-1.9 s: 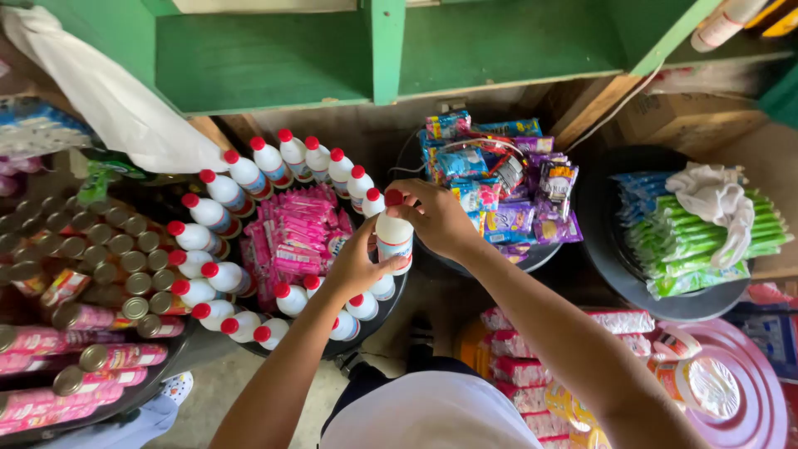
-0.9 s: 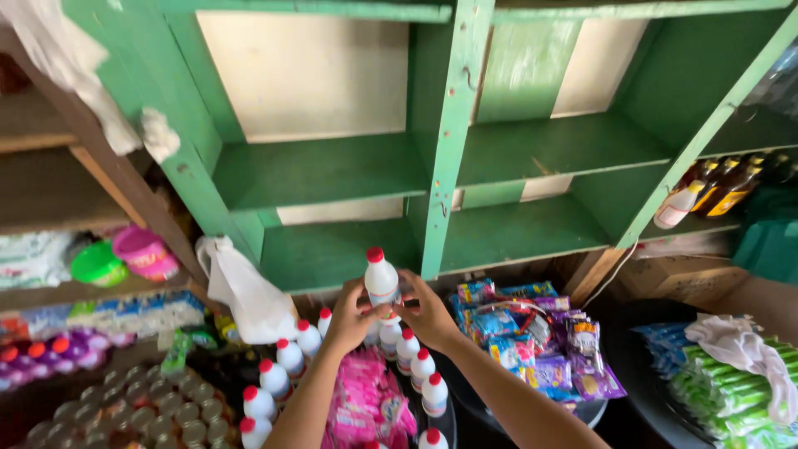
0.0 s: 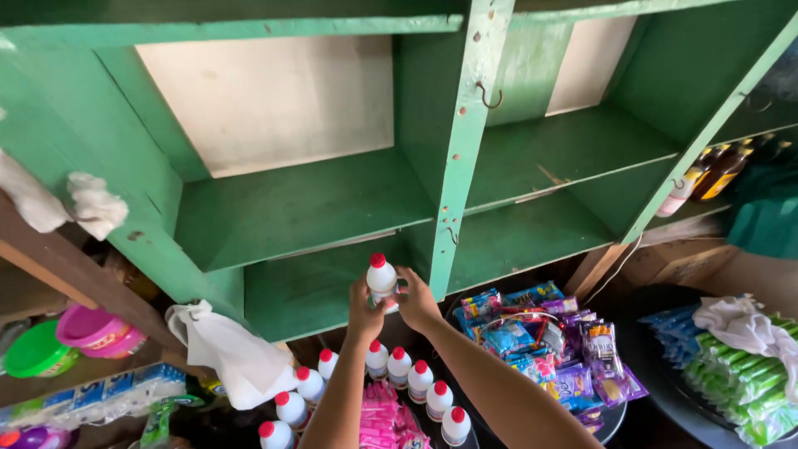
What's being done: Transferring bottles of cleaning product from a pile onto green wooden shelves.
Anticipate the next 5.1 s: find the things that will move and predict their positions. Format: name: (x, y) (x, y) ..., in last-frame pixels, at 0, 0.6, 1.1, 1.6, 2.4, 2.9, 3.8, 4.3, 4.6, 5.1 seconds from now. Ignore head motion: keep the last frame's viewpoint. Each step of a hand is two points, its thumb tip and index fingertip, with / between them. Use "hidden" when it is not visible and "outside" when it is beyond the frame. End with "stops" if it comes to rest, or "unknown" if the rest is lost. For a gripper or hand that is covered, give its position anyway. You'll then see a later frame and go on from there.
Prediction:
white bleach bottle with red cap: (382, 282) (396, 264) (417, 249) (417, 255) stops
white bleach bottle with red cap: outside outside outside outside outside outside (441, 399) (381, 308) (377, 285) (398, 279)
left hand: (390, 297)/(372, 274) (396, 290)/(378, 262) (416, 268)/(400, 250) (417, 278)/(388, 258) (446, 432)/(442, 415) outside (470, 430)/(438, 378) (402, 336)/(371, 295) (388, 315)/(369, 277) (411, 315)/(388, 271)
right hand: (391, 297)/(394, 268) (395, 286)/(405, 259) (399, 273)/(411, 266) (414, 289)/(426, 277) (481, 415)/(475, 400) outside (458, 382)/(448, 362) (423, 329)/(415, 315) (399, 330)/(398, 288) (404, 325)/(417, 274)

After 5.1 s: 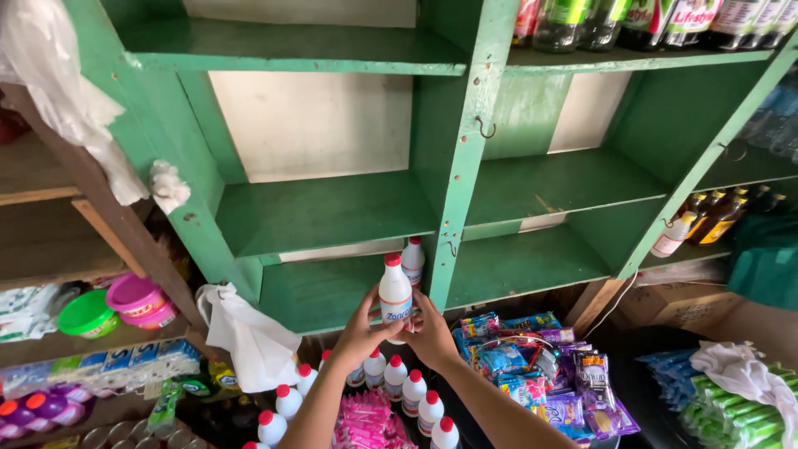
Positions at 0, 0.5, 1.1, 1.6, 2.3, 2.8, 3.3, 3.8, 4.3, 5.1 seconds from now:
white bleach bottle with red cap: (395, 296) (409, 289) (425, 275) (429, 267) (425, 269) stops
white bleach bottle with red cap: (444, 434) (444, 434) (444, 434) (444, 434) (444, 434) (444, 434) (444, 434) (444, 434) (444, 434) outside
left hand: (401, 324)/(385, 282) (417, 313)/(398, 287) (429, 297)/(412, 271) (429, 295)/(406, 262) (420, 282)/(411, 262) (412, 276)/(410, 269) (417, 299)/(389, 276) (420, 345)/(394, 313) (441, 421)/(427, 380) outside
right hand: (394, 335)/(412, 288) (409, 325)/(426, 289) (422, 324)/(432, 295) (420, 318)/(433, 284) (418, 304)/(431, 268) (399, 302)/(410, 281) (412, 321)/(421, 286) (421, 362)/(426, 319) (464, 421)/(454, 388) outside

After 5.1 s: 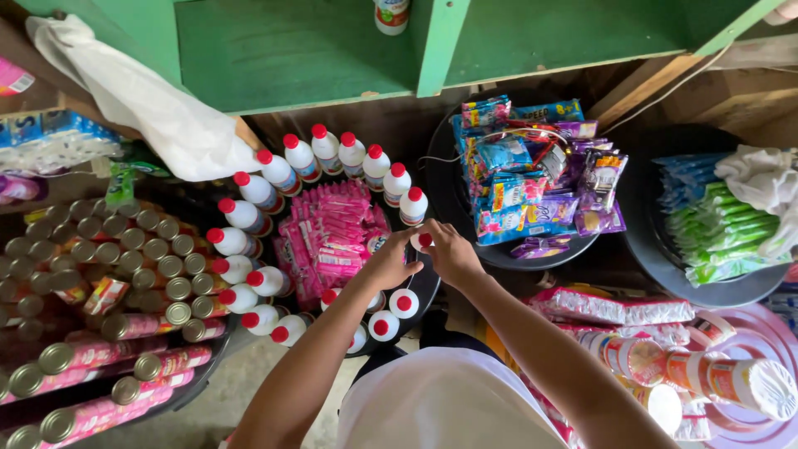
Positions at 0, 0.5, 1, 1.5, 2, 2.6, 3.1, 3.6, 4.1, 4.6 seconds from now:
white bleach bottle with red cap: (421, 242) (420, 247) (384, 170) (370, 81) (395, 39) (399, 43) (403, 17) (403, 4) (404, 5) (409, 27)
left hand: (422, 266)/(418, 227) (434, 268)/(418, 225) (405, 196)/(379, 144) (388, 106)/(358, 64) (417, 71)/(385, 21) (401, 79)/(383, 20) (405, 58)/(381, 3) (407, 27)/outside (401, 45)/(383, 3) (405, 93)/(387, 59)
right hand: (428, 248)/(423, 230) (419, 243)/(418, 220) (390, 162)/(396, 128) (381, 99)/(393, 81) (414, 84)/(410, 60) (408, 104)/(411, 54) (404, 100)/(406, 51) (403, 43)/(400, 30) (402, 58)/(403, 44) (410, 109)/(413, 86)

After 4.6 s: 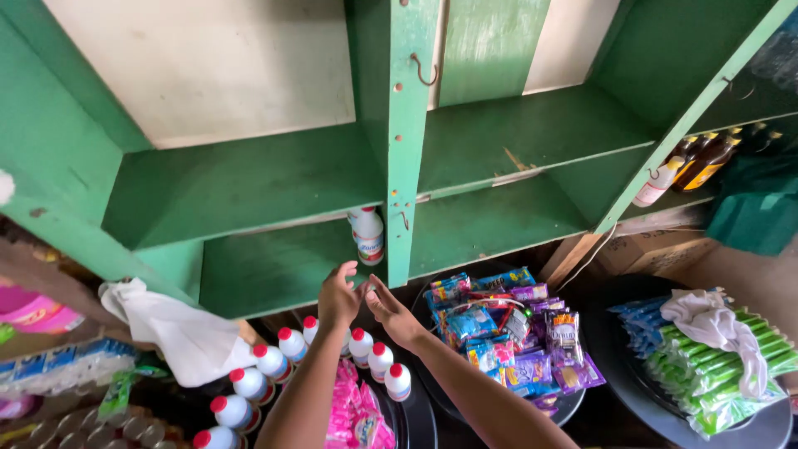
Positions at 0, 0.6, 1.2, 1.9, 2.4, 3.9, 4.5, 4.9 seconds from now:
white bleach bottle with red cap: outside outside outside outside (390, 425) (354, 269) (363, 252) (369, 247)
left hand: (367, 283)/(352, 262) (365, 367)/(362, 347) (371, 443)/(368, 418) outside/(384, 436) outside/(393, 400) (367, 289)/(343, 260) (371, 267)/(352, 239) (377, 266)/(355, 237)
right hand: (370, 295)/(373, 277) (372, 394)/(369, 357) (373, 445)/(370, 425) outside (386, 416)/(385, 390) (355, 306)/(372, 267) (365, 297)/(381, 258) (366, 294)/(376, 265)

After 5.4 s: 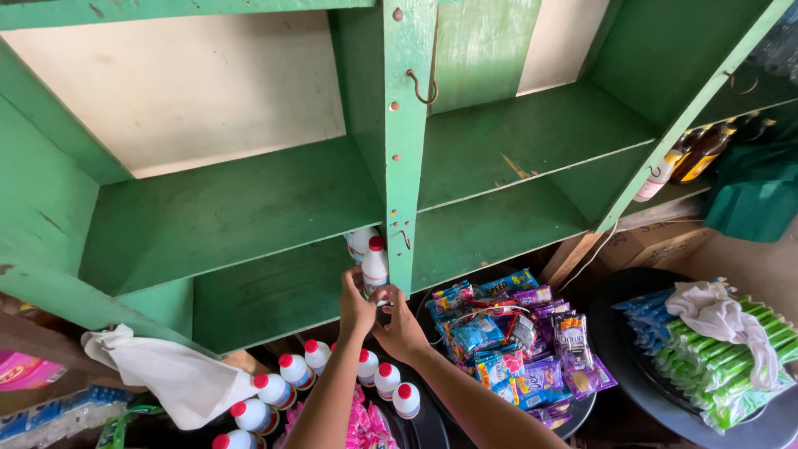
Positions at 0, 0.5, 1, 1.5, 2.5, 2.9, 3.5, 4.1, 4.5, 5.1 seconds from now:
white bleach bottle with red cap: outside outside outside outside outside outside (347, 392) (321, 325) (318, 302) (316, 290)
left hand: (384, 290)/(360, 270) (373, 319)/(345, 295) outside outside outside outside/(347, 444) (346, 443)/(313, 393) (336, 371)/(307, 347) (330, 329)/(298, 312) (326, 310)/(296, 297)
right hand: (368, 327)/(383, 293) (380, 353)/(388, 312) outside outside outside outside (342, 437)/(349, 387) (306, 370)/(322, 334) (311, 335)/(331, 297) (320, 322)/(330, 303)

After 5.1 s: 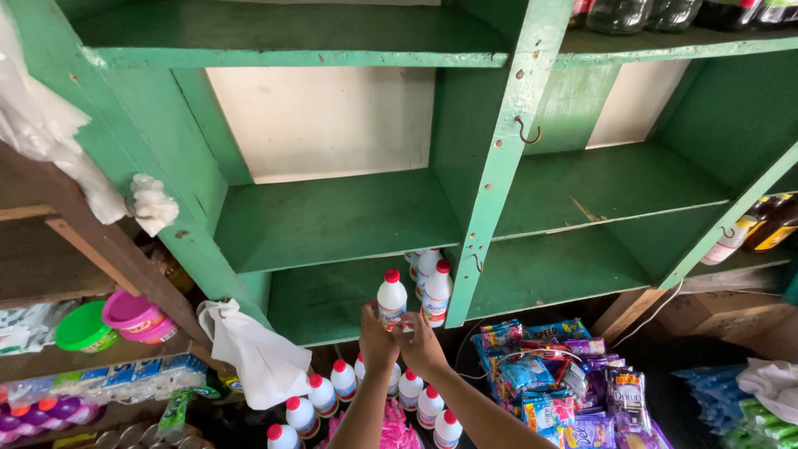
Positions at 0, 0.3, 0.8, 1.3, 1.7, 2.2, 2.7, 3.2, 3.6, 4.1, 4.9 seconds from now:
white bleach bottle with red cap: (391, 301) (399, 293) (403, 285) (406, 291) (416, 303) stops
white bleach bottle with red cap: outside outside outside outside outside outside outside outside outside (440, 413) (409, 328)
left hand: (402, 320)/(377, 303) (403, 319)/(386, 297) (404, 309)/(385, 297) (409, 315)/(389, 304) (397, 360)/(374, 337) outside outside outside outside/(441, 443) outside/(438, 419) (421, 356)/(400, 322)
right hand: (395, 330)/(404, 315) (395, 328)/(410, 307) (397, 325)/(414, 301) (399, 333)/(417, 306) (406, 377)/(419, 344) outside outside outside outside (452, 448)/(448, 409) (409, 356)/(420, 315)

